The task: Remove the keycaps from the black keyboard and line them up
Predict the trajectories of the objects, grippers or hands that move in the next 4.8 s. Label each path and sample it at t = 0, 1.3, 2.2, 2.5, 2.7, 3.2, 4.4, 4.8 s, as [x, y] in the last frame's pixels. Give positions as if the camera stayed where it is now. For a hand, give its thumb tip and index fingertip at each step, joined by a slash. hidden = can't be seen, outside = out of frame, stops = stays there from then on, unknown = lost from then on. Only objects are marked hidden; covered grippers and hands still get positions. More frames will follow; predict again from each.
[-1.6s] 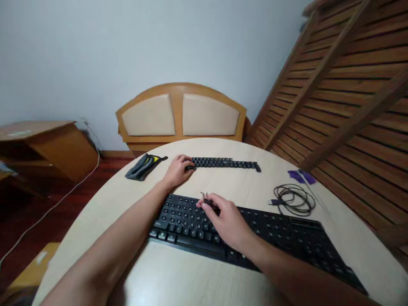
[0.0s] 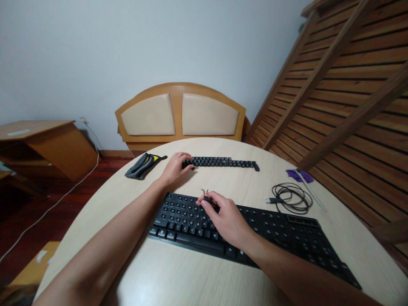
wire keycap puller with black handle: [208, 201] [198, 208] [187, 194] [187, 193] [187, 193] [188, 199] [190, 202] [190, 204]
left hand: [193, 165]/[194, 161] [196, 210]/[204, 202] [190, 194]/[189, 192] [193, 197]/[192, 202] [193, 198]/[192, 201] [191, 204]/[186, 209] [195, 212]/[193, 202] [194, 215]/[193, 204]
right hand: [202, 200]/[197, 202] [194, 213]/[190, 220] [200, 209]/[196, 211] [200, 210]/[196, 211] [201, 210]/[195, 210] [201, 211]/[196, 210] [200, 221]/[194, 219] [200, 222]/[195, 220]

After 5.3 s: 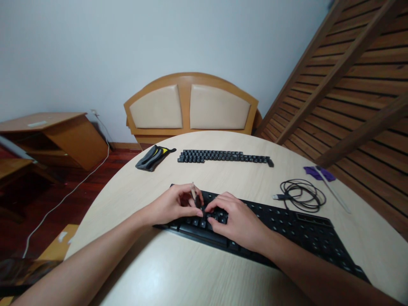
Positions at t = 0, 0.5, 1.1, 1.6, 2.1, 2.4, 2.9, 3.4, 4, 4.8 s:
wire keycap puller with black handle: [198, 201] [196, 201] [195, 199] [193, 198] [193, 196] [193, 194] [194, 194] [189, 188] [190, 187] [193, 189]
black keycap: hidden hidden hidden hidden hidden hidden [205, 215] [208, 213] [209, 207] [210, 159]
left hand: [205, 215]/[201, 205] [203, 214]/[203, 207] [202, 198]/[201, 204] [204, 201]/[192, 214] [203, 197]/[193, 216] [203, 195]/[191, 217] [203, 194]/[191, 216] [200, 187]/[190, 210] [199, 185]/[195, 202] [202, 189]/[200, 201]
right hand: [211, 219]/[206, 215] [211, 218]/[206, 215] [211, 218]/[209, 215] [211, 217]/[209, 216] [210, 219]/[208, 216] [210, 219]/[207, 214] [210, 219]/[207, 214] [212, 217]/[208, 212] [212, 210]/[209, 206] [212, 161]/[210, 159]

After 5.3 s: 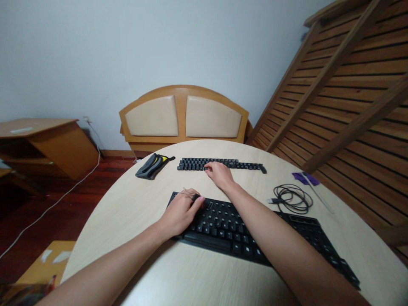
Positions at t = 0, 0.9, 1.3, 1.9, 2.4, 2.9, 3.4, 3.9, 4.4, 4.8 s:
wire keycap puller with black handle: [196, 197] [196, 198] [194, 199] [199, 209] [199, 204] [197, 205] [196, 206] [196, 207] [199, 207] [201, 208]
left hand: [204, 196]/[202, 207] [204, 196]/[203, 207] [203, 196]/[203, 207] [207, 205]/[204, 217] [206, 202]/[203, 215] [204, 203]/[201, 215] [203, 205]/[201, 216] [203, 205]/[200, 217] [205, 207]/[201, 220] [208, 209]/[204, 222]
right hand: [207, 170]/[204, 167] [207, 171]/[204, 165] [214, 190]/[210, 181] [221, 239]/[214, 211] [217, 236]/[211, 212] [214, 228]/[208, 213] [216, 225]/[212, 222] stops

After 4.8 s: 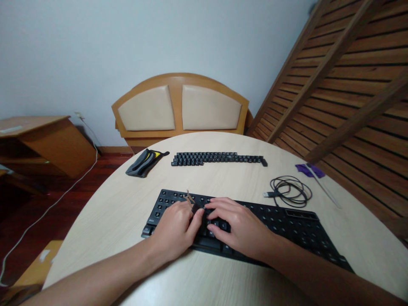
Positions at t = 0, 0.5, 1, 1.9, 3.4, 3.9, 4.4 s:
wire keycap puller with black handle: [195, 208] [193, 206] [192, 206] [186, 198] [190, 198] stops
black keycap: hidden hidden [205, 221] [208, 216] [208, 160] [205, 163] [206, 163]
left hand: [202, 209]/[198, 223] [201, 206]/[197, 224] [199, 205]/[195, 224] [196, 197]/[185, 221] [198, 197]/[196, 214] stops
right hand: [210, 226]/[207, 221] [209, 228]/[205, 222] [210, 227]/[206, 221] [213, 220]/[208, 215] [206, 159]/[206, 156] [207, 165]/[205, 163] [207, 165]/[205, 161]

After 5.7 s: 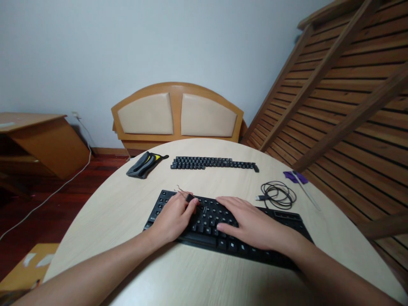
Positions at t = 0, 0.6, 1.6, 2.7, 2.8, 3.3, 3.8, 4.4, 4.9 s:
wire keycap puller with black handle: [189, 198] [188, 198] [192, 205] [189, 203] [190, 204] [189, 203] [190, 206] [191, 210] [194, 211]
left hand: [197, 198]/[194, 213] [197, 198]/[193, 213] [199, 206]/[198, 217] [197, 204]/[197, 215] [198, 204]/[198, 216] [196, 203]/[198, 210] [197, 202]/[199, 211] [198, 208]/[201, 210] [202, 212]/[201, 212]
right hand: [218, 227]/[213, 201] [219, 232]/[213, 201] [212, 238]/[208, 206] [212, 235]/[208, 207] [213, 235]/[208, 207] [214, 236]/[206, 219] stops

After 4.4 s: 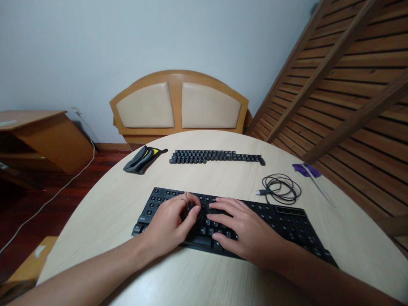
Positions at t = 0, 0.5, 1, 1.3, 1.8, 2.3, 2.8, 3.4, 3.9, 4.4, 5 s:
wire keycap puller with black handle: [190, 208] [193, 209] [193, 209] [191, 204] [190, 202] [188, 202] [197, 207] [197, 206] [189, 200] [184, 196] [186, 191]
black keycap: hidden hidden hidden hidden hidden hidden hidden hidden [202, 222] [207, 218] [208, 209]
left hand: [197, 206]/[200, 208] [201, 211]/[200, 210] [202, 210]/[202, 213] [198, 205]/[202, 213] [196, 201]/[197, 209] [196, 201]/[188, 218] [202, 207]/[193, 222] [202, 206]/[195, 224] [194, 198]/[192, 221] [189, 191]/[188, 215] [188, 186]/[192, 207]

